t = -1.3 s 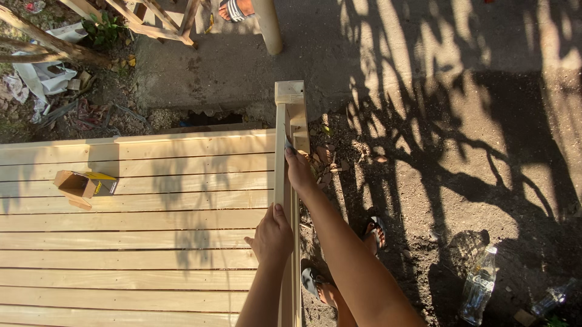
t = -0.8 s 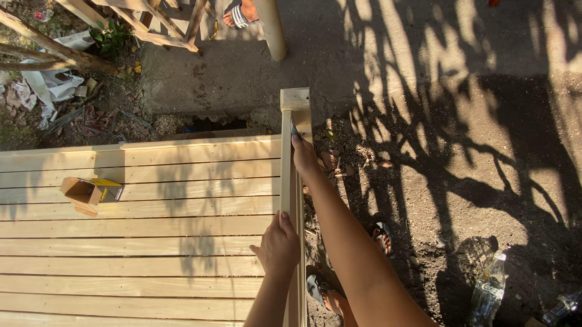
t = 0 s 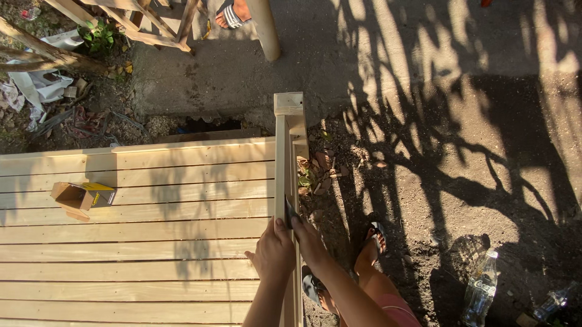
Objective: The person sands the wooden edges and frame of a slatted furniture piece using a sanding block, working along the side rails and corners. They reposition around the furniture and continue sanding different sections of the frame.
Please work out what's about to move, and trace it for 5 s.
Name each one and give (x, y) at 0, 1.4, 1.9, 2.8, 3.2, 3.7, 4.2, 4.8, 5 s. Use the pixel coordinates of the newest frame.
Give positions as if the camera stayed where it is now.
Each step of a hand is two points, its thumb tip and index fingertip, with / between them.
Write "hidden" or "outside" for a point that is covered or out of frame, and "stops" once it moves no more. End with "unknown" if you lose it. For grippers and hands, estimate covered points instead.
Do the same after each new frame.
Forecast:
folded sandpaper sheet: (290, 213) (290, 219) (295, 222) (291, 134) (290, 180) (273, 212) (271, 262) (271, 189) (276, 222)
left hand: (280, 221)/(282, 223) (277, 242)/(263, 228) (277, 257)/(256, 250) (270, 240)/(268, 246) (275, 242)/(275, 244) (259, 217)/(253, 211) (268, 262)/(273, 244) (269, 196)/(263, 200) (269, 232)/(261, 229)
right hand: (293, 217)/(280, 217) (286, 230)/(283, 213) (294, 249)/(286, 225) (292, 156)/(281, 139) (298, 202)/(287, 191) (250, 194)/(257, 200) (235, 220)/(251, 223) (245, 218)/(256, 210) (241, 215)/(254, 213)

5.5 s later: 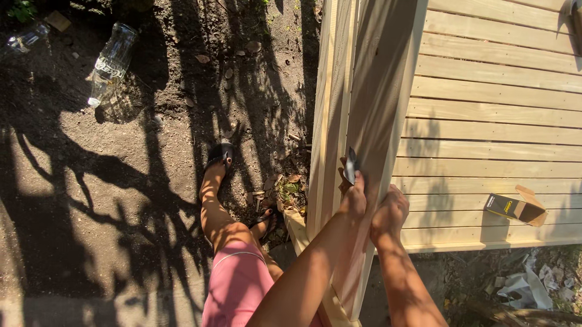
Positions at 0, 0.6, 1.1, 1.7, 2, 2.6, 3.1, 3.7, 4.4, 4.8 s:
folded sandpaper sheet: (349, 168) (356, 213) (360, 227) (365, 166) (367, 217) (365, 175) (369, 181) (353, 167) (349, 248) (351, 196)
left hand: (358, 171)/(356, 165) (364, 226)/(363, 207) (366, 229)/(371, 212) (368, 192)/(373, 207) (371, 227)/(376, 226) (371, 194)/(374, 197) (371, 191)/(376, 188) (361, 181)/(361, 196) (356, 253)/(360, 239) (354, 207)/(355, 223)
right hand: (390, 191)/(375, 191) (389, 189)/(375, 193) (400, 185)/(378, 182) (410, 188)/(387, 180) (407, 187)/(386, 180) (409, 188)/(388, 180) (409, 186)/(388, 180) (406, 187)/(390, 180) (398, 190)/(384, 184) (405, 188)/(388, 183)

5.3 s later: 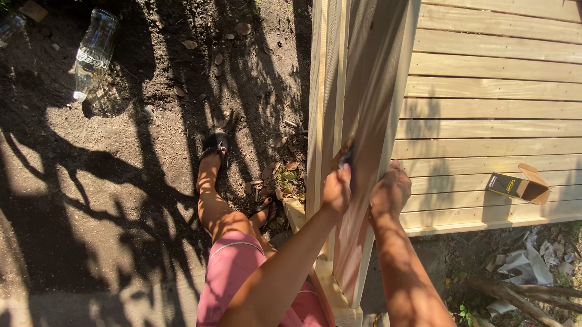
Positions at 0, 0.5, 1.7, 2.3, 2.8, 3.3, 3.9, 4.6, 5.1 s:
folded sandpaper sheet: (345, 157) (353, 136) (349, 183) (346, 156) (347, 153) (355, 147) (364, 97) (359, 152) (357, 152)
left hand: (345, 166)/(348, 188) (344, 151)/(356, 154) (354, 191)/(361, 197) (347, 160)/(353, 167) (353, 157)/(358, 169) (356, 157)/(361, 165) (362, 120)/(359, 138) (363, 160)/(361, 165) (360, 161)/(360, 159)
right hand: (397, 164)/(377, 170) (392, 165)/(372, 175) (390, 165)/(374, 176) (386, 167)/(369, 169) (383, 168)/(368, 169) (383, 165)/(368, 171) (379, 172)/(364, 168) (376, 173)/(363, 168) (372, 171)/(359, 167)

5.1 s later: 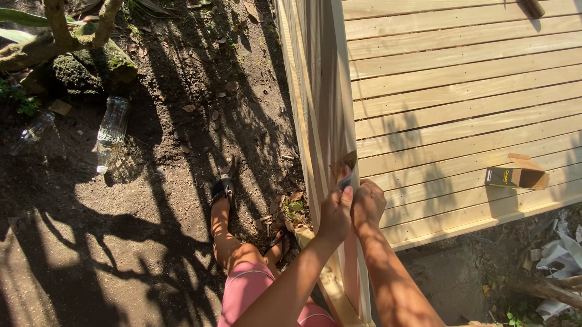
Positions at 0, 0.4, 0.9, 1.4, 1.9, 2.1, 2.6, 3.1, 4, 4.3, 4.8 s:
folded sandpaper sheet: (345, 173) (328, 131) (294, 121) (280, 104) (276, 106) (282, 170) (296, 149) (339, 122) (354, 238) (334, 130) (337, 145)
left hand: (349, 181)/(350, 179) (329, 145)/(335, 158) (298, 128)/(295, 134) (281, 115)/(290, 120) (275, 116)/(285, 126) (282, 180)/(292, 187) (294, 163)/(305, 167) (342, 144)/(345, 158) (362, 248)/(359, 229) (337, 135)/(343, 144) (339, 147)/(346, 157)
right hand: (364, 187)/(353, 186) (354, 187)/(343, 189) (338, 182)/(328, 183) (325, 184)/(318, 184) (321, 187)/(312, 186) (322, 185)/(316, 184) (336, 186)/(328, 187) (363, 187)/(353, 185) (377, 190)/(362, 187) (377, 190)/(363, 187) (380, 131)/(365, 133)

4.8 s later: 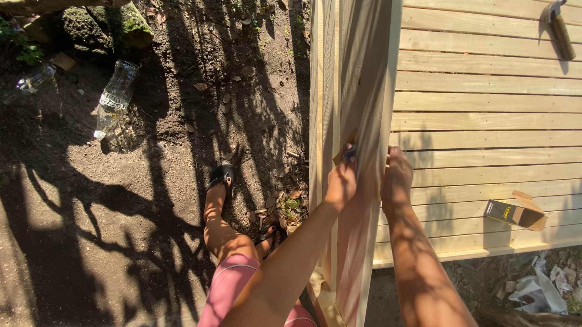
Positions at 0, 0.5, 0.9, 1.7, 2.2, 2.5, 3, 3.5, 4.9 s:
folded sandpaper sheet: (348, 153) (347, 177) (349, 115) (361, 105) (353, 130) (366, 139) (358, 133) (355, 124) (352, 109)
left hand: (350, 156)/(354, 167) (350, 179)/(360, 186) (354, 120)/(357, 122) (363, 108)/(361, 94) (354, 125)/(354, 114) (365, 142)/(367, 128) (361, 133)/(361, 119) (358, 133)/(357, 119) (356, 111)/(361, 102)
right hand: (396, 148)/(380, 146) (388, 120)/(375, 132) (389, 124)/(377, 131) (389, 102)/(379, 110) (389, 102)/(378, 115) (391, 103)/(376, 117) (389, 102)/(375, 118) stops

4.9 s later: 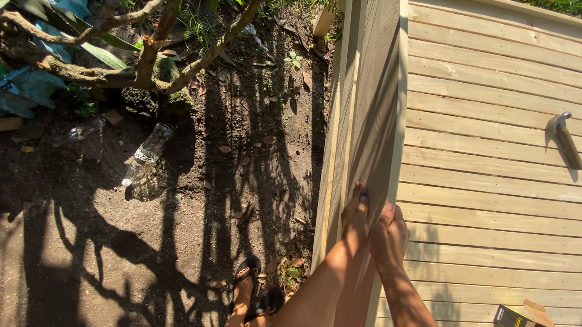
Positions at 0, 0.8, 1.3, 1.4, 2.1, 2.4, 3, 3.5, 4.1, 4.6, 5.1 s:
folded sandpaper sheet: (360, 195) (347, 243) (348, 221) (342, 272) (342, 267) (344, 238) (342, 244) (344, 240) (350, 266) (352, 274) (355, 277)
left hand: (364, 198)/(369, 189) (345, 251)/(346, 236) (349, 225)/(353, 221) (341, 273)/(347, 265) (347, 257)/(350, 263) (344, 243)/(351, 244) (343, 234)/(348, 228) (343, 231)/(348, 224) (350, 267)/(356, 259) (354, 264)/(360, 266) (355, 267)/(367, 275)

